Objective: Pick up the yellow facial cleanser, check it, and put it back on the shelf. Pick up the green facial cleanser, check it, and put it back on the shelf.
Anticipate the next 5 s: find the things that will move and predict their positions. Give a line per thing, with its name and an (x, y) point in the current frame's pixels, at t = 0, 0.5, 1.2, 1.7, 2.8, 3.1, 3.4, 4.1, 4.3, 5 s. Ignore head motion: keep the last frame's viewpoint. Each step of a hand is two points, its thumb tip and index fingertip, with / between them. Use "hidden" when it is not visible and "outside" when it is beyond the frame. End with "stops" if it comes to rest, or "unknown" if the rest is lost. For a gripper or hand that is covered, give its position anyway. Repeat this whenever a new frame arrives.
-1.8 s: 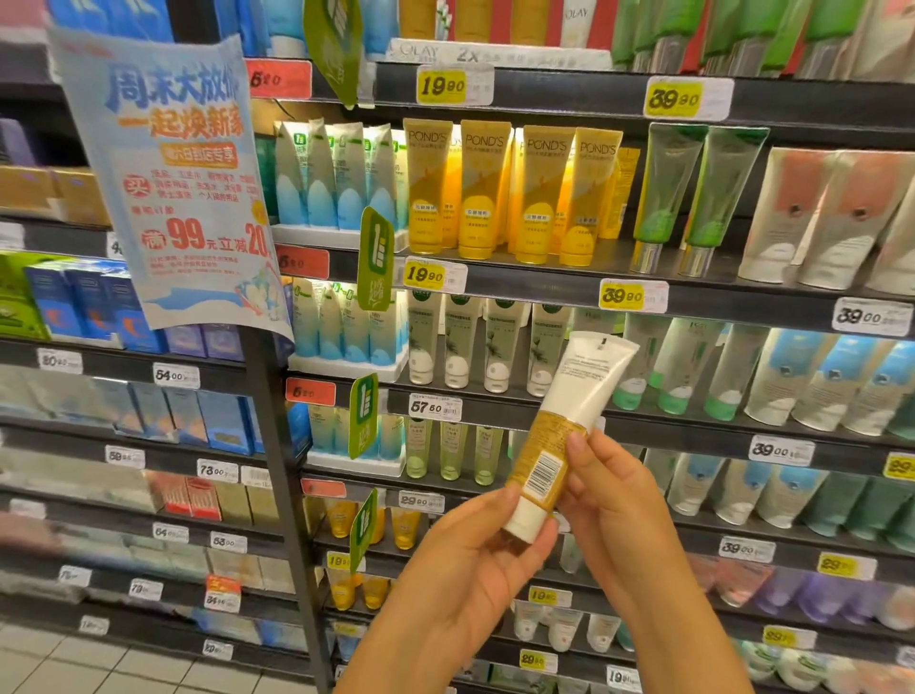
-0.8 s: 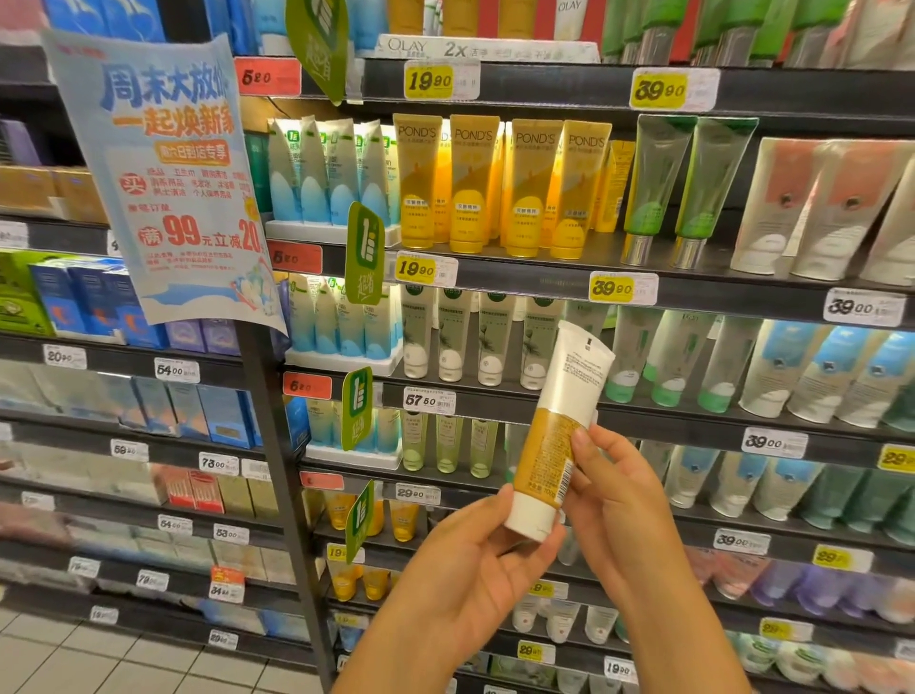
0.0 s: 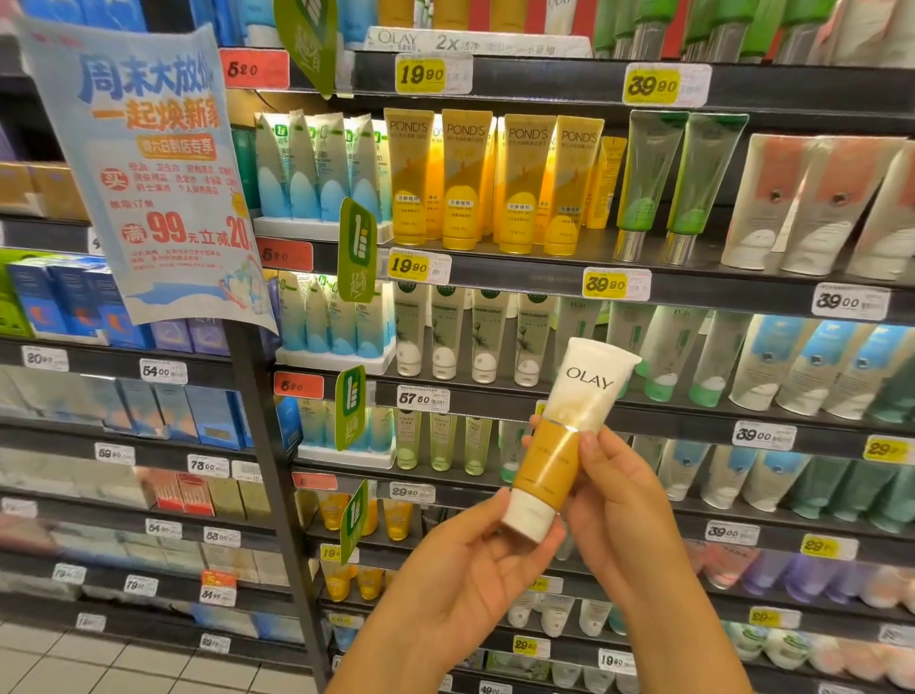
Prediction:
white and yellow Olay cleanser tube: (565, 434) (567, 439) (581, 447) (588, 411) (657, 360) (652, 279) (652, 138) outside outside outside
green cleanser tube with silver cap: (652, 24) (652, 24) (652, 24) (652, 24) (652, 24) (652, 24) (652, 24) (652, 24) (652, 24) outside
left hand: (521, 502)/(547, 501) (533, 512)/(522, 481) (532, 516)/(524, 467) (549, 491)/(556, 467) (679, 460)/(647, 420) (685, 363)/(649, 332) (666, 212)/(645, 176) outside outside outside
right hand: (577, 433)/(547, 406) (572, 438)/(550, 412) (572, 447)/(568, 412) (604, 417)/(577, 380) (699, 380)/(667, 334) (681, 300)/(679, 249) (669, 148)/(670, 97) outside outside outside

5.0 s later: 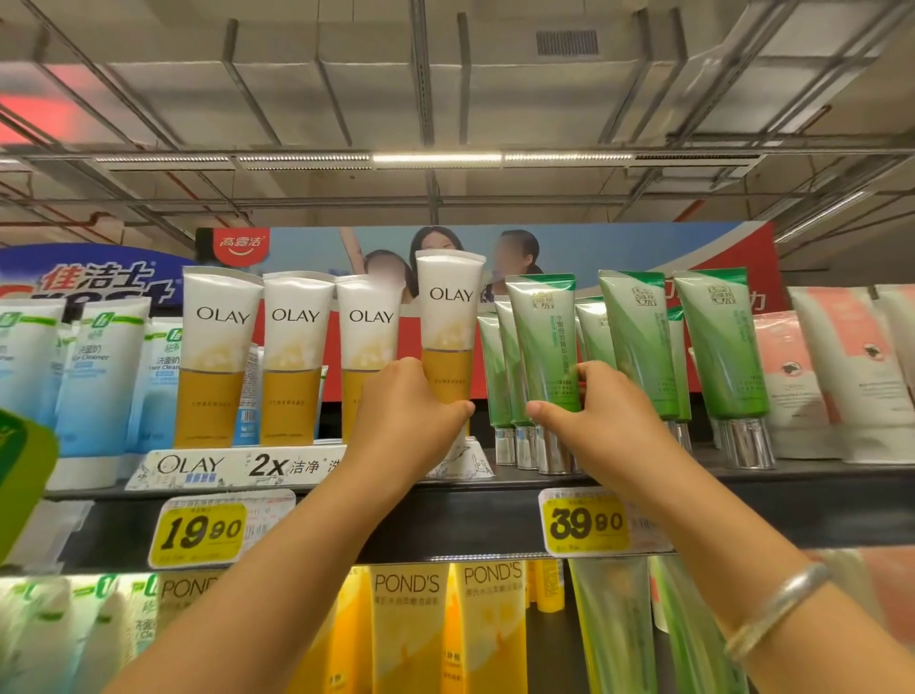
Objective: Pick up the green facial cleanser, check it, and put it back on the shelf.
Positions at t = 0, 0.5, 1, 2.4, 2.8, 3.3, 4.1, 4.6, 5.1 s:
white and yellow Olay cleanser tube: (449, 348) (443, 366) (441, 392) stops
green cleanser tube with silver cap: (548, 366) (549, 367) (562, 314) hidden hidden hidden hidden hidden hidden
left hand: (473, 391)/(448, 391) (461, 412)/(429, 428) (460, 386)/(444, 353) unknown
right hand: (520, 395)/(554, 388) (523, 393)/(560, 372) (522, 357)/(543, 326) unknown

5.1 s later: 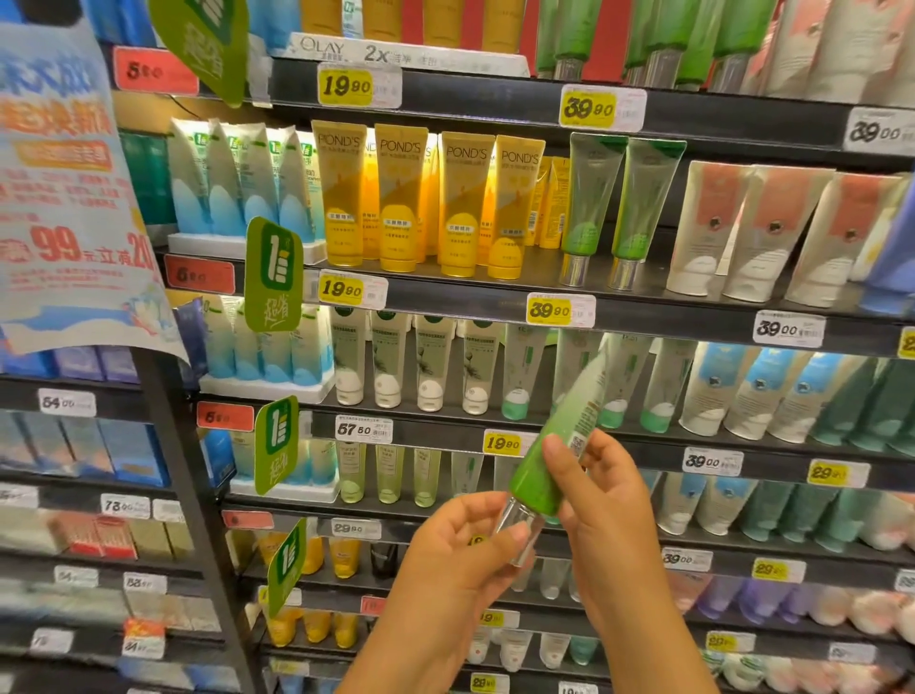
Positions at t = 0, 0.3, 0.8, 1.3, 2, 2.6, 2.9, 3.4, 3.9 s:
green cleanser tube with silver cap: (556, 451) (555, 442) (548, 438) (543, 459) (546, 445) (585, 475) (635, 494) (712, 449) (728, 226)
left hand: (534, 543)/(522, 506) (517, 527)/(550, 532) (497, 517)/(493, 487) (482, 520)/(483, 471) (510, 530)/(494, 478) (568, 574)/(571, 547) (638, 591)/(629, 569) (700, 575)/(660, 509) (708, 333)/(675, 293)
right hand: (554, 445)/(551, 418) (571, 440)/(533, 430) (559, 440)/(531, 423) (561, 448)/(543, 436) (577, 439)/(552, 410) (601, 449)/(578, 432) (638, 456)/(608, 446) (693, 448)/(697, 401) (708, 252)/(725, 200)

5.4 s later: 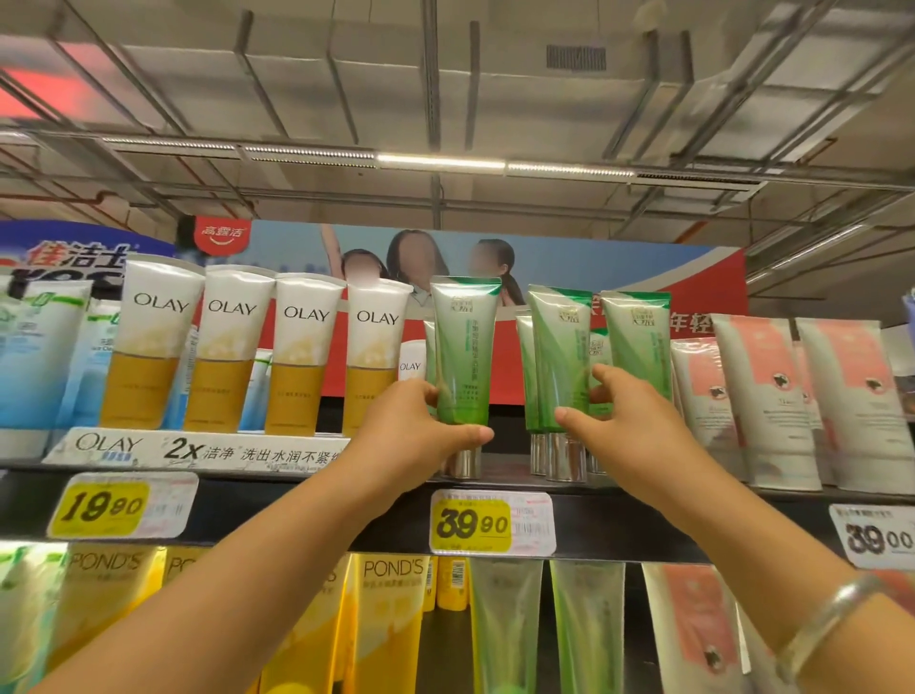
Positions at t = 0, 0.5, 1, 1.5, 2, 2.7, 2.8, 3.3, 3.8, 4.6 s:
green cleanser tube with silver cap: (463, 369) (467, 372) (467, 371) (454, 443) stops
green cleanser tube with silver cap: (565, 375) (562, 376) (576, 338) (635, 553) outside hidden hidden hidden hidden hidden
left hand: (496, 430)/(466, 405) (503, 434)/(469, 410) (485, 416)/(442, 374) outside/(562, 675) unknown
right hand: (551, 399)/(570, 368) (534, 407)/(560, 388) (543, 380)/(565, 347) (573, 648)/(598, 560) outside unknown

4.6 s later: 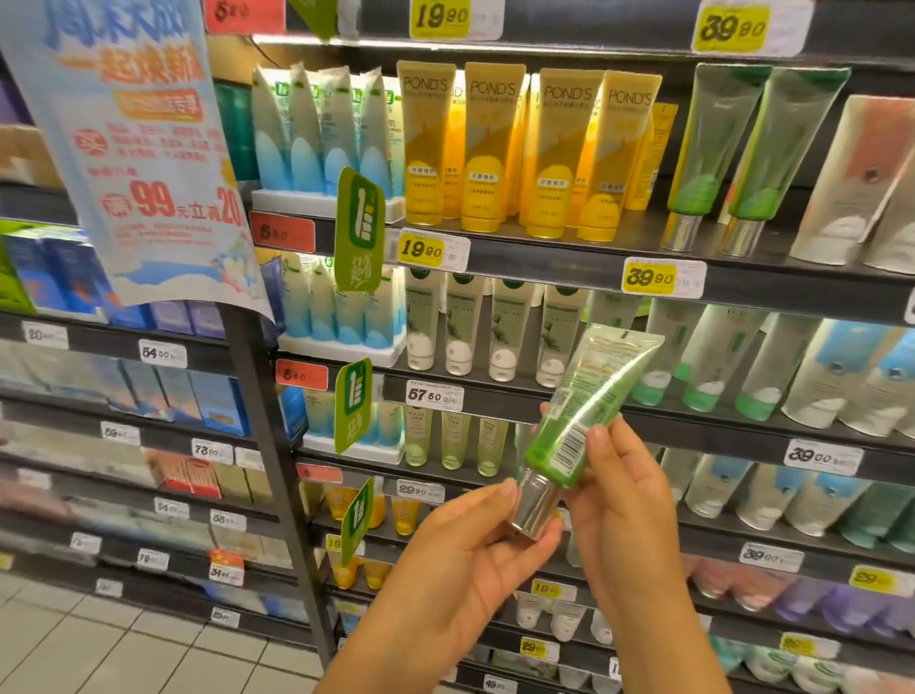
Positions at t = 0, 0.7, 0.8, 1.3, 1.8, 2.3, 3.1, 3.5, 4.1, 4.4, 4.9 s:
green cleanser tube with silver cap: (582, 419) (615, 422) (628, 422) (647, 450) (662, 445) (652, 444) (631, 469) (646, 478) (685, 461) (759, 498) (906, 560)
left hand: (524, 493)/(554, 495) (571, 515)/(602, 525) (578, 516)/(610, 520) (607, 548)/(606, 519) (607, 537)/(644, 550) (596, 553)/(605, 525) (561, 531)/(547, 488) (561, 537)/(553, 488) (647, 586)/(633, 511) (757, 627)/(744, 581) outside/(861, 601)
right hand: (585, 430)/(559, 401) (635, 434)/(633, 404) (644, 433)/(643, 403) (646, 437)/(620, 410) (682, 442)/(635, 405) (665, 455)/(646, 400) (635, 466)/(616, 433) (653, 485)/(638, 445) (696, 475)/(688, 420) (748, 478)/(720, 428) (865, 516)/(810, 486)

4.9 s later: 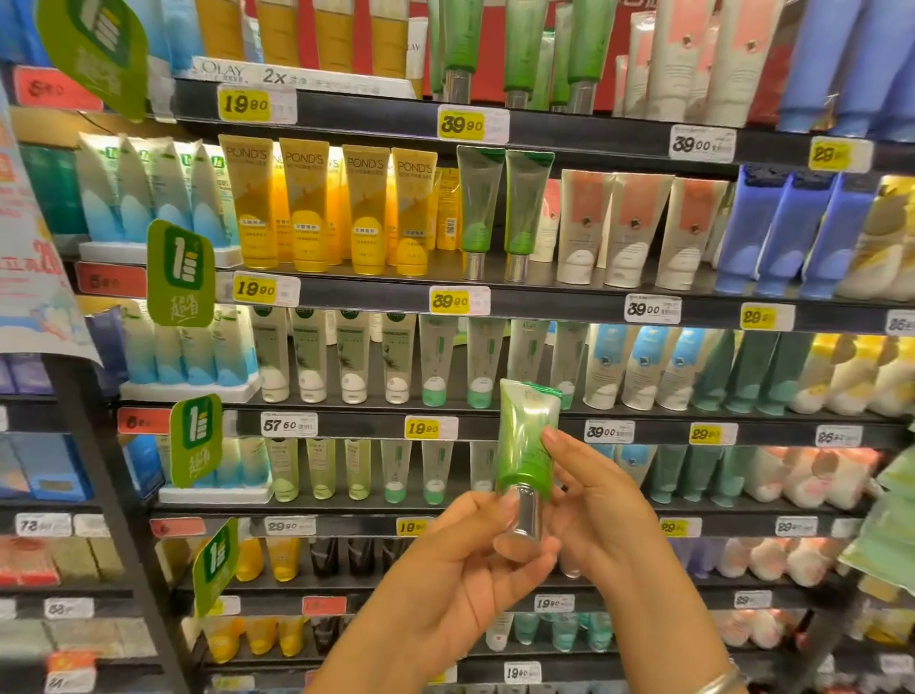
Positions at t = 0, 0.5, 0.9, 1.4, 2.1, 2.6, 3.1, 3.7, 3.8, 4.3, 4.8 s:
green cleanser tube with silver cap: (525, 454) (575, 387) (598, 213) (575, 26) (530, 29) (529, 31) (528, 49) stops
green cleanser tube with silver cap: (589, 49) (589, 49) (589, 49) (589, 49) (589, 42) (596, 40) outside (609, 156) (597, 202) (527, 374) (401, 373)
left hand: (535, 514)/(530, 496) (588, 477)/(571, 436) (605, 283)/(588, 244) (584, 98)/(570, 67) (544, 81)/(521, 61) (542, 81)/(519, 65) (529, 58)/(515, 45) (579, 230)/(573, 220) (573, 275)/(567, 264) (505, 452)/(500, 435) (363, 454)/(385, 441)
right hand: (533, 439)/(520, 430) (562, 394)/(579, 354) (589, 221)/(612, 179) (607, 34)/(618, 11) (564, 63)/(587, 47) (570, 64)/(588, 50) (597, 36)/(614, 16) (592, 193)/(583, 182) (580, 237)/(574, 225) (500, 409)/(507, 387) (374, 406)/(400, 386)

